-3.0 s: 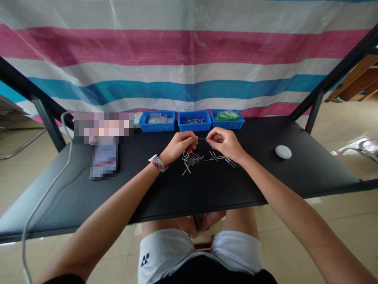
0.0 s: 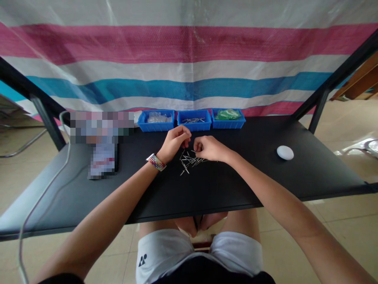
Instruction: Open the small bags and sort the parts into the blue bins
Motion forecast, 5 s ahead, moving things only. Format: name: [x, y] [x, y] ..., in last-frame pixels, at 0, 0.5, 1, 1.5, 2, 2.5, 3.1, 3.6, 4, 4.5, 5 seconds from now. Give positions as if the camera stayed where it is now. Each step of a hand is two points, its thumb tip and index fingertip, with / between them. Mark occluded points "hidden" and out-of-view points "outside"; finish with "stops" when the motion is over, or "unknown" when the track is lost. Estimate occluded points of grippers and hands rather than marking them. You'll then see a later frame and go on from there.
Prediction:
thin metal pin: [194, 151] [199, 134] [195, 130] [196, 129] [196, 130] [196, 132] [200, 120] hidden hidden hidden hidden
thin metal pin: hidden hidden hidden hidden hidden hidden hidden hidden hidden [195, 151] [193, 133]
left hand: [192, 135]/[190, 137] [198, 135]/[195, 136] [198, 135]/[193, 129] [196, 134]/[192, 132] [196, 135]/[194, 130] [196, 135]/[192, 134] [190, 133]/[188, 128] [182, 128]/[182, 126] [182, 128]/[182, 127] [187, 133]/[187, 131] [195, 132]/[191, 139]
right hand: [198, 155]/[195, 152] [198, 130]/[201, 126] [196, 128]/[200, 126] [196, 130]/[200, 128] [196, 132]/[202, 130] [197, 135]/[201, 132] [200, 120]/[202, 120] [192, 150]/[184, 152] [192, 152]/[188, 155] [201, 151]/[198, 151] [193, 135]/[197, 131]

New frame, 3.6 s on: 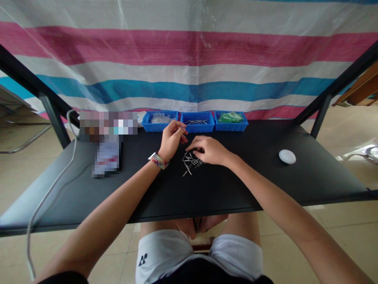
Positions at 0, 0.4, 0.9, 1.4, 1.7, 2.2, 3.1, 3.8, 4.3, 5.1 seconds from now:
thin metal pin: hidden hidden [198, 152] [197, 135] [198, 132] hidden hidden hidden hidden hidden
left hand: [186, 129]/[185, 128] [186, 130]/[186, 129] [190, 134]/[190, 132] [198, 134]/[194, 141] [196, 134]/[193, 135] [199, 154]/[197, 153] [197, 133]/[194, 131] [196, 133]/[190, 132] [191, 132]/[191, 131] [188, 131]/[187, 130]
right hand: [195, 151]/[187, 153] [195, 154]/[191, 156] [203, 152]/[200, 153] [197, 137]/[201, 133] [199, 132]/[203, 132] [213, 124]/[209, 118] [202, 130]/[204, 129] [201, 131]/[204, 130] [207, 127]/[209, 125] [191, 153]/[192, 155]

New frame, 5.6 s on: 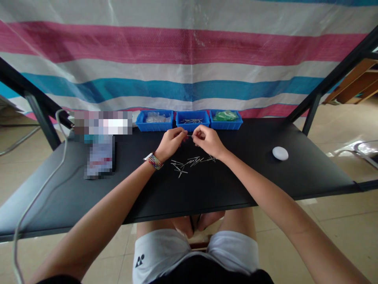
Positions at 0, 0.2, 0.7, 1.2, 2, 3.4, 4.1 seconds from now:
left hand: [188, 132]/[186, 140] [189, 130]/[184, 138] [191, 134]/[188, 132] [190, 134]/[188, 135] [186, 130]/[184, 126] [192, 134]/[190, 142] [191, 134]/[188, 134]
right hand: [192, 138]/[195, 138] [192, 136]/[196, 135] [197, 132]/[199, 131] [196, 133]/[198, 131] [202, 122]/[199, 121] [196, 137]/[198, 136] [194, 132]/[198, 131]

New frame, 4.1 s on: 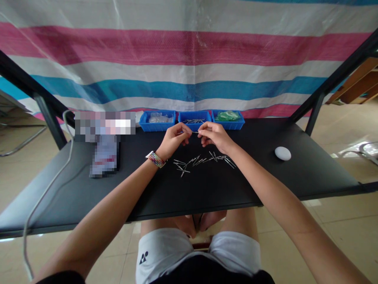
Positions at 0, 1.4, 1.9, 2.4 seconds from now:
right hand: [196, 132]/[200, 131] [201, 149]/[196, 146] [202, 158]/[199, 160] [204, 159]/[199, 159]

